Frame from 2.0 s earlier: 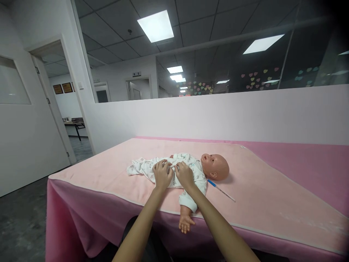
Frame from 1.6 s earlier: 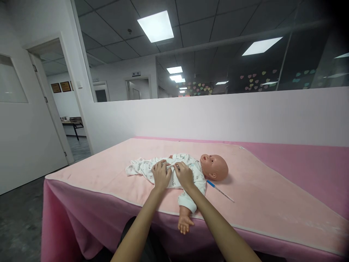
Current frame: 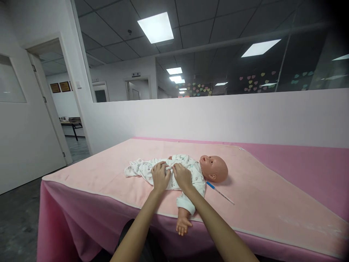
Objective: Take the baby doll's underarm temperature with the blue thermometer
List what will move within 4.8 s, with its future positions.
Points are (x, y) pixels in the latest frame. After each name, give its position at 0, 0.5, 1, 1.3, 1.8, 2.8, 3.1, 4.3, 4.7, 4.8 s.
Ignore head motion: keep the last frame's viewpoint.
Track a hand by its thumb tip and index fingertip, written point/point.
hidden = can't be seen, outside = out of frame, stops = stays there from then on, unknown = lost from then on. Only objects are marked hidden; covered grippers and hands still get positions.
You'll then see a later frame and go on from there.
left hand: (168, 169)/(169, 167) (167, 169)/(170, 168) (170, 167)/(171, 166) (170, 169)/(170, 168) (163, 169)/(164, 167) (164, 170)/(165, 169) (165, 164)/(165, 166) (175, 172)/(177, 166) (170, 169)/(172, 165) (166, 168)/(168, 165)
right hand: (173, 167)/(175, 168) (173, 167)/(175, 169) (174, 167)/(175, 169) (174, 168)/(175, 169) (202, 185)/(198, 183) (229, 209)/(229, 205) (230, 208)/(229, 205) (227, 204)/(230, 197) (231, 188)/(229, 192) (225, 182)/(225, 185)

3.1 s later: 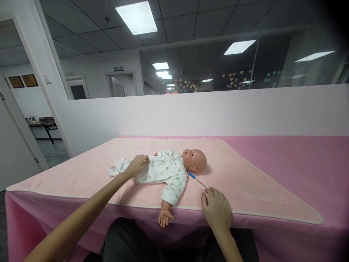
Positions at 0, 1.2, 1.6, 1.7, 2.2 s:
blue-capped thermometer: (198, 182) (198, 182) (201, 179) (198, 176) (192, 179)
left hand: (149, 161)/(149, 163) (159, 167)/(161, 162) (154, 165)/(156, 161) (150, 164)/(152, 162) (149, 165)/(152, 163)
right hand: (206, 194)/(206, 191) (205, 190)/(208, 184) (207, 176)/(206, 180) (202, 172)/(202, 175) (185, 171)/(192, 182)

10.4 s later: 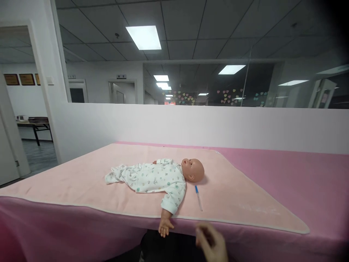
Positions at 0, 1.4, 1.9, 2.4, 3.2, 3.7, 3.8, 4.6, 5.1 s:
blue-capped thermometer: (198, 198) (179, 149) (191, 159) (191, 172) (190, 190) stops
left hand: (224, 253)/(231, 247) (172, 172)/(175, 169) (172, 173)/(174, 170) (172, 172)/(175, 170) (171, 171)/(171, 164) (175, 169)/(176, 167) (175, 170)/(176, 169) (173, 170)/(173, 168) (168, 170)/(171, 166)
right hand: (199, 216)/(196, 219) (191, 128)/(184, 144) (180, 160)/(177, 176) (187, 187)/(185, 189) (177, 171)/(174, 165) (179, 169)/(176, 164) (178, 169)/(176, 165) (176, 169)/(175, 170) (179, 169)/(176, 168)

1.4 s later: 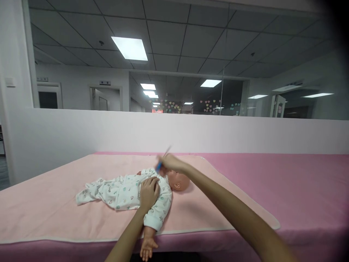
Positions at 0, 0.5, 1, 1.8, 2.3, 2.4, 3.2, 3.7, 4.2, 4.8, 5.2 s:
blue-capped thermometer: (163, 159) (175, 168) (175, 182) (176, 202) stops
left hand: (157, 184)/(160, 181) (157, 185)/(160, 181) (157, 184)/(160, 181) (156, 183)/(156, 175) (160, 181)/(161, 178) (160, 181)/(161, 180) (157, 181)/(158, 180) (153, 181)/(155, 178) (150, 182)/(151, 179) (149, 181)/(152, 179) (151, 184)/(153, 181)
right hand: (174, 137)/(168, 153) (164, 171)/(161, 188) (172, 199)/(171, 202) (163, 182)/(160, 176) (164, 180)/(162, 175) (164, 180)/(161, 176) (162, 180)/(160, 182) (164, 180)/(162, 179) (165, 180)/(163, 177) (157, 184)/(154, 179) (158, 183)/(155, 182)

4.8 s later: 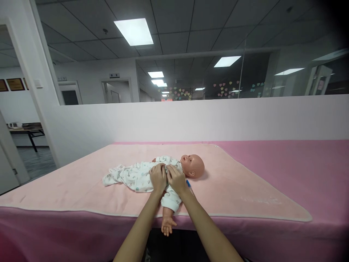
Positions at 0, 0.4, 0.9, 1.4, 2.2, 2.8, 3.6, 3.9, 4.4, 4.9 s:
left hand: (163, 168)/(166, 166) (165, 171)/(167, 167) (166, 170)/(167, 166) (166, 169)/(167, 164) (158, 171)/(160, 163) (153, 172)/(156, 170) (154, 172)/(156, 168) (154, 171)/(156, 168) (152, 171)/(154, 166) (154, 170)/(152, 165)

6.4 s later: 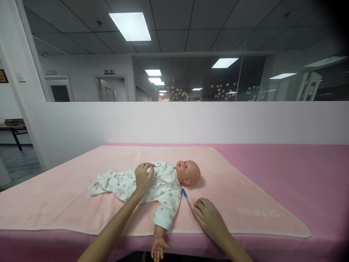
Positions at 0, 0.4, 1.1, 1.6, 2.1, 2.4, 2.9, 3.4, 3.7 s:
blue-capped thermometer: (189, 202) (189, 202) (165, 157) hidden hidden hidden hidden hidden hidden
left hand: (153, 168)/(155, 168) (168, 172)/(169, 171) (164, 157)/(164, 161) (156, 167)/(161, 156) (154, 167)/(157, 165) stops
right hand: (195, 208)/(193, 208) (195, 216)/(194, 216) (173, 159)/(172, 163) (172, 162)/(169, 164) (169, 172)/(169, 173) (187, 166)/(184, 163) (192, 159)/(191, 163) (193, 160)/(190, 160) (193, 160)/(190, 160)

